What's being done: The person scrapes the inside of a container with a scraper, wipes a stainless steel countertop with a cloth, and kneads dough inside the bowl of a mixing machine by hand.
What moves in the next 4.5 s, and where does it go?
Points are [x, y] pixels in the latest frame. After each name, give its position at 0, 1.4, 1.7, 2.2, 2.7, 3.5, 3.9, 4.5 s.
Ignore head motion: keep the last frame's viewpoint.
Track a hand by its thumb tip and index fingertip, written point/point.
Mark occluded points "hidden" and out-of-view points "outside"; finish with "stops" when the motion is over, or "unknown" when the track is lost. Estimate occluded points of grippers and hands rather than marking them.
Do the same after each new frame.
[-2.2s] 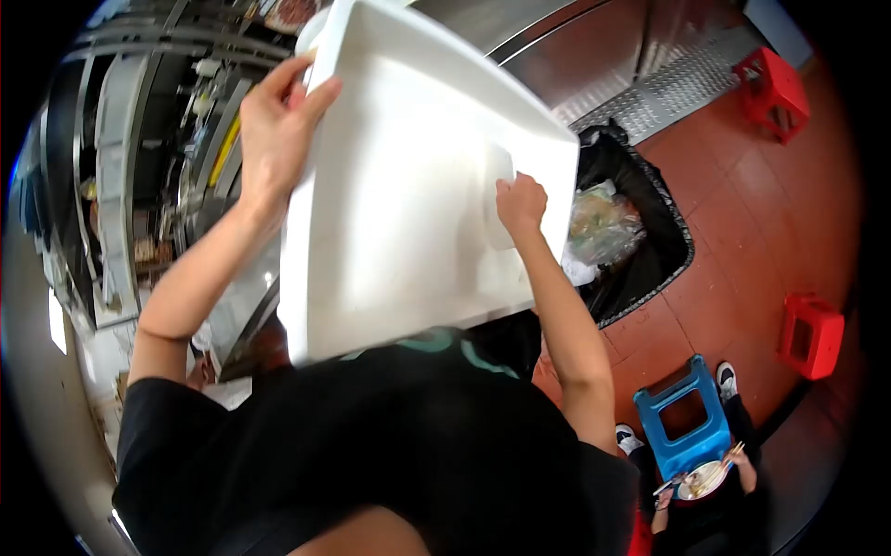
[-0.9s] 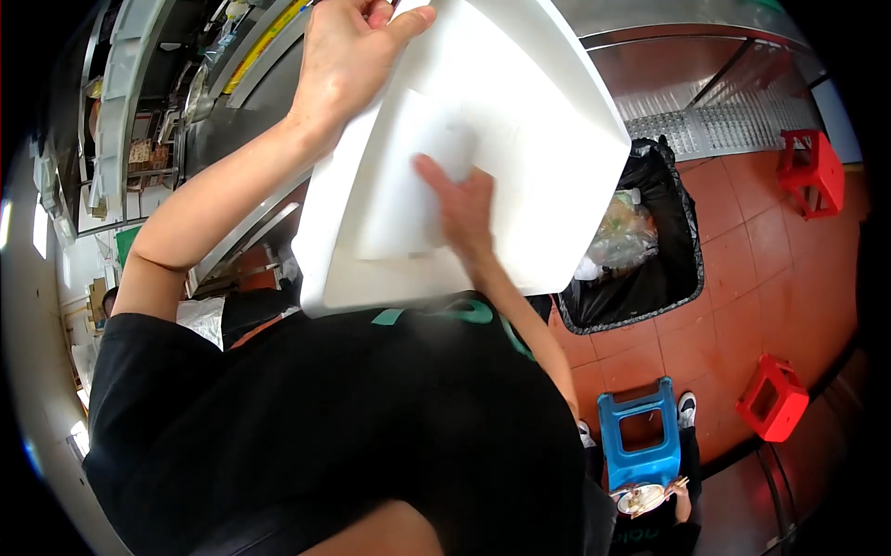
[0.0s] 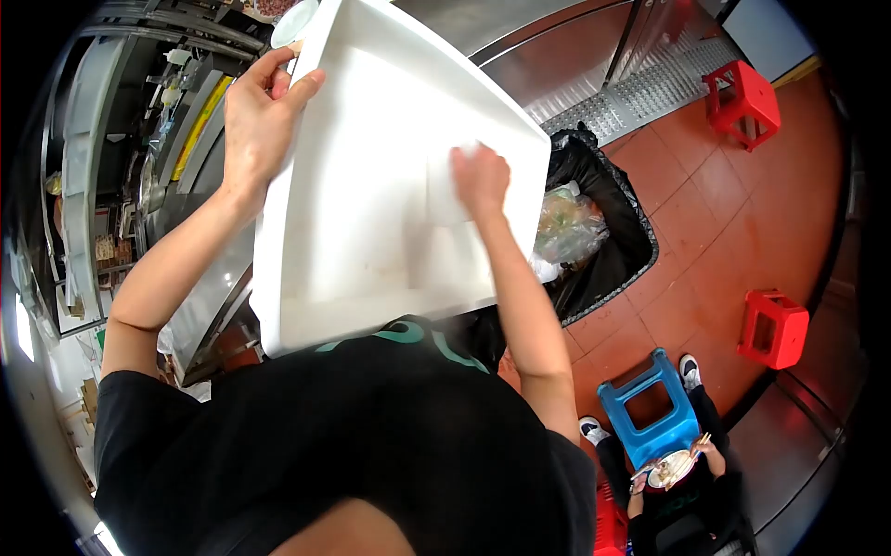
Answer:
large white plastic tub: [390, 181] [415, 340] [566, 289] [544, 393] [478, 424] [463, 412] [174, 317] [197, 276]
white plastic dough scraper: [448, 188] [490, 162] [568, 459] [490, 488] [538, 519] hidden hidden [277, 325]
left hand: [320, 75]/[298, 59] outside [612, 36]/[606, 64] [642, 454]/[597, 381] [582, 423]/[541, 396] [216, 441]/[258, 417] [89, 309]/[105, 303] [166, 301]/[183, 284]
right hand: [461, 152]/[473, 156] [465, 351]/[481, 288] [534, 515]/[572, 465] [481, 527]/[507, 509] [526, 550]/[537, 522] outside [215, 518]/[214, 481] [196, 344]/[192, 333]

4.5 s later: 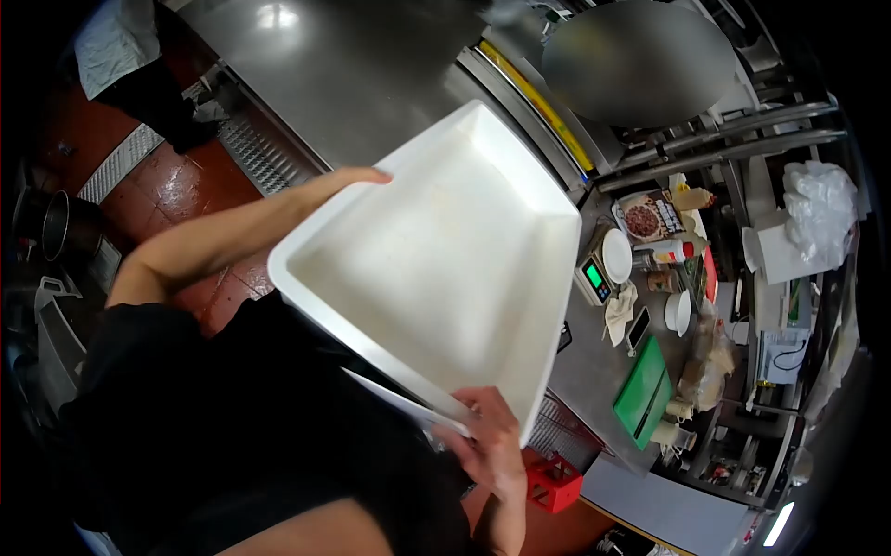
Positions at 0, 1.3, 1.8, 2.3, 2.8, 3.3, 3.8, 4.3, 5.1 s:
large white plastic tub: [439, 264] [401, 220] [405, 233] [480, 273] [500, 356] [538, 353] [573, 360] stops
white plastic dough scraper: [404, 402] [474, 258] [474, 258] [542, 343] [523, 407] [522, 341] hidden hidden hidden
small black kitchen timer: [564, 336] [607, 371] [616, 379] [616, 379] hidden hidden hidden hidden hidden
off-white wiping cloth: [620, 311] [620, 311] [610, 310] [530, 434] [494, 445] [595, 386] [481, 144] [447, 82] outside
left hand: [392, 181]/[407, 197] [376, 266]/[377, 249] [437, 332]/[422, 282] [490, 340]/[501, 283] [533, 287]/[552, 282] [270, 231]/[278, 223] [120, 291]/[122, 293] [158, 157]/[161, 164] [205, 101]/[206, 113]
right hand: [443, 429]/[449, 411] [599, 363]/[621, 364] [602, 320]/[614, 314] [552, 413]/[545, 401] [505, 441]/[498, 438] [605, 369]/[606, 372] [458, 133]/[477, 131] [438, 87]/[442, 89] [432, 3]/[433, 4]

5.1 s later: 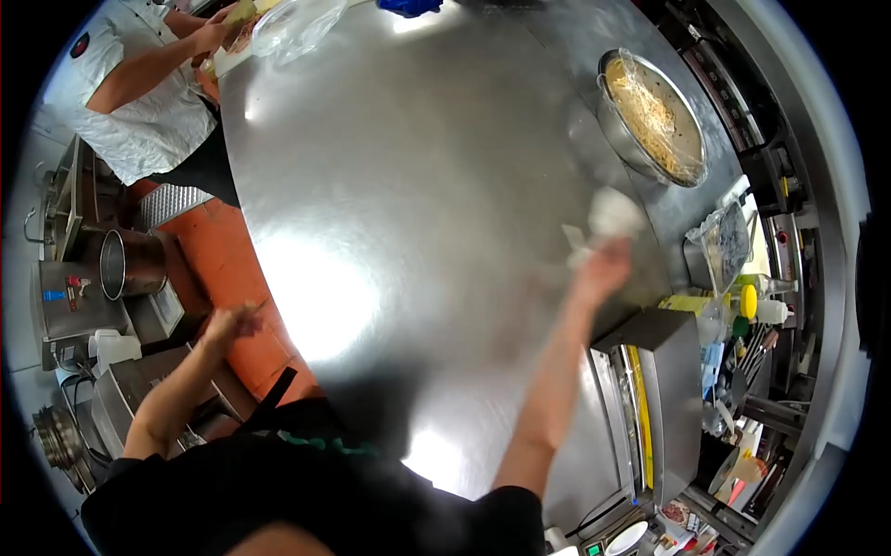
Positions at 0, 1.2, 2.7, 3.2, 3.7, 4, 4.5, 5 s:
off-white wiping cloth: [607, 222] [576, 131] [238, 169] [500, 203] [376, 309] [539, 475] [369, 326] [600, 462]
left hand: [246, 308]/[251, 315] [240, 206]/[241, 230] [222, 437]/[223, 437] [198, 383]/[205, 386] [194, 353]/[199, 357] [207, 321]/[210, 327] [206, 360]/[210, 359] [342, 400]/[356, 389]
right hand: [595, 242]/[596, 236] [538, 116]/[552, 109] [227, 184]/[223, 186] [449, 197]/[467, 177] [345, 335]/[347, 315] [525, 475]/[534, 482] [360, 349]/[361, 336] [492, 532]/[517, 542]

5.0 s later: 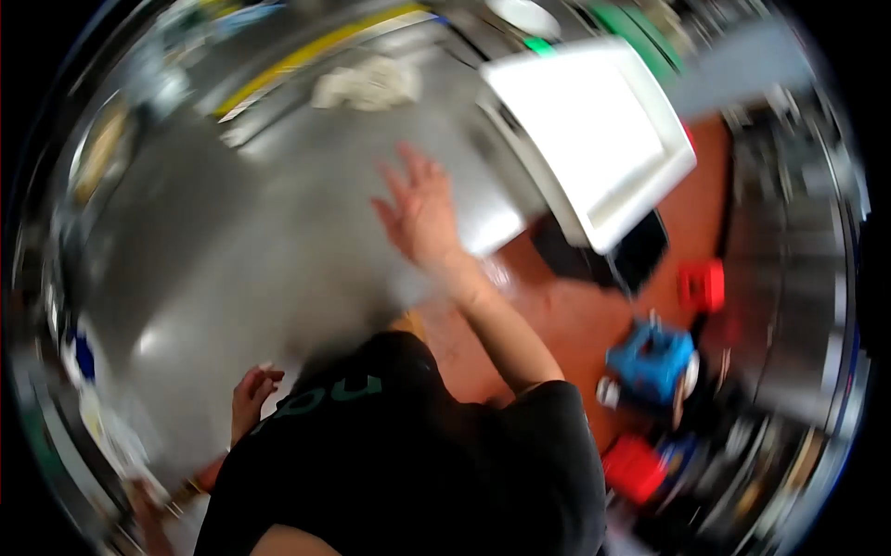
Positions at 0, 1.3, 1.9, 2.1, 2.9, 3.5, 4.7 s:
wire mixer safety guard: hidden [539, 465] outside [580, 554] stops
lump of white dough: hidden hidden [511, 463] [511, 463] [511, 463] [511, 463] [537, 477]
left hand: [272, 382]/[275, 367] [415, 383]/[405, 387] [677, 385]/[673, 383] [669, 426]/[666, 424] [649, 433]/[648, 429] [568, 475]/[573, 477] [569, 476]/[573, 484]
right hand: [382, 209]/[386, 174] [551, 450]/[545, 455] outside outside [598, 479]/[594, 479] [529, 478]/[523, 480] [526, 470]/[518, 471]

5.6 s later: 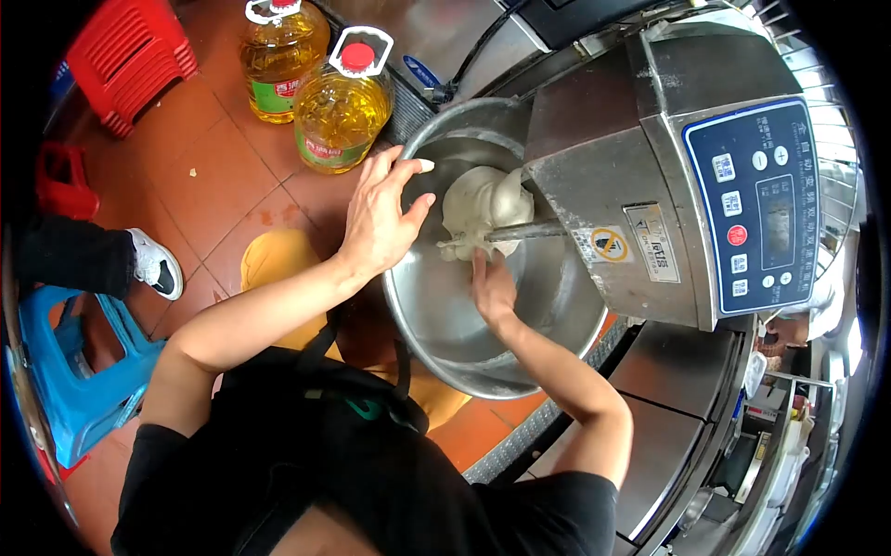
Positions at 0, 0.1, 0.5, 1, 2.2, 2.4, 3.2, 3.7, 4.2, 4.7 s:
lump of white dough: [486, 211] [486, 212] [486, 212] [478, 203] [464, 219] [464, 219] [488, 216] stops
left hand: [425, 197]/[423, 164] [427, 199]/[426, 167] [427, 194]/[425, 167] [430, 199]/[429, 173] [428, 193]/[424, 177] stops
right hand: [470, 261]/[501, 253] [480, 269]/[517, 258] [384, 255]/[400, 242] [494, 248]/[497, 243] [485, 163]/[493, 158] [501, 146]/[504, 145] [443, 264]/[440, 252] [454, 276]/[439, 251] [458, 272]/[446, 249] [458, 272]/[449, 249]

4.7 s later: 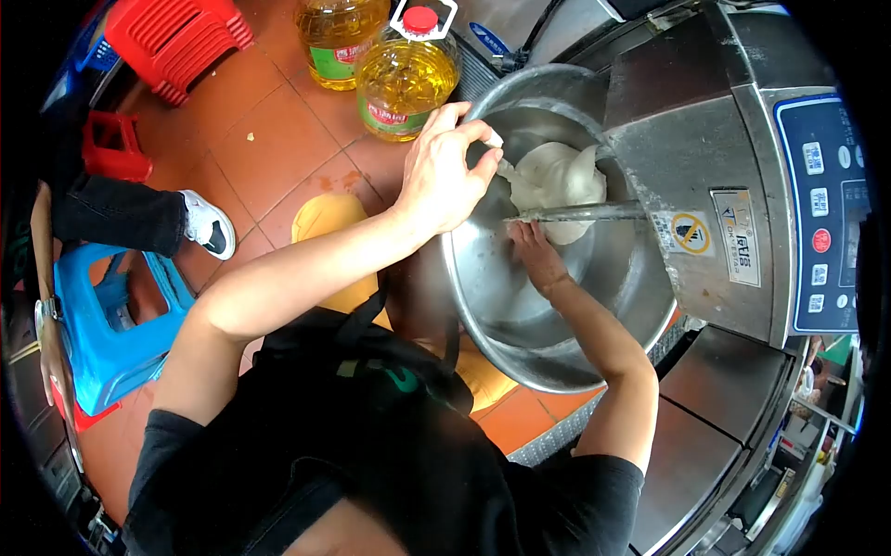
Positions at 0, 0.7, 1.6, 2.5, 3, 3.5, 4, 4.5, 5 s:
lump of white dough: [557, 190] [555, 190] [555, 188] [557, 178] [557, 180] [561, 191] [558, 188] [555, 190] [536, 189]
right hand: [523, 251]/[515, 226] [522, 262]/[519, 236] [523, 256]/[518, 226] [516, 259]/[514, 238] [508, 262]/[506, 239] [531, 269]/[525, 241] [521, 219]/[514, 221] [513, 212]/[506, 223] [630, 187]/[622, 173]

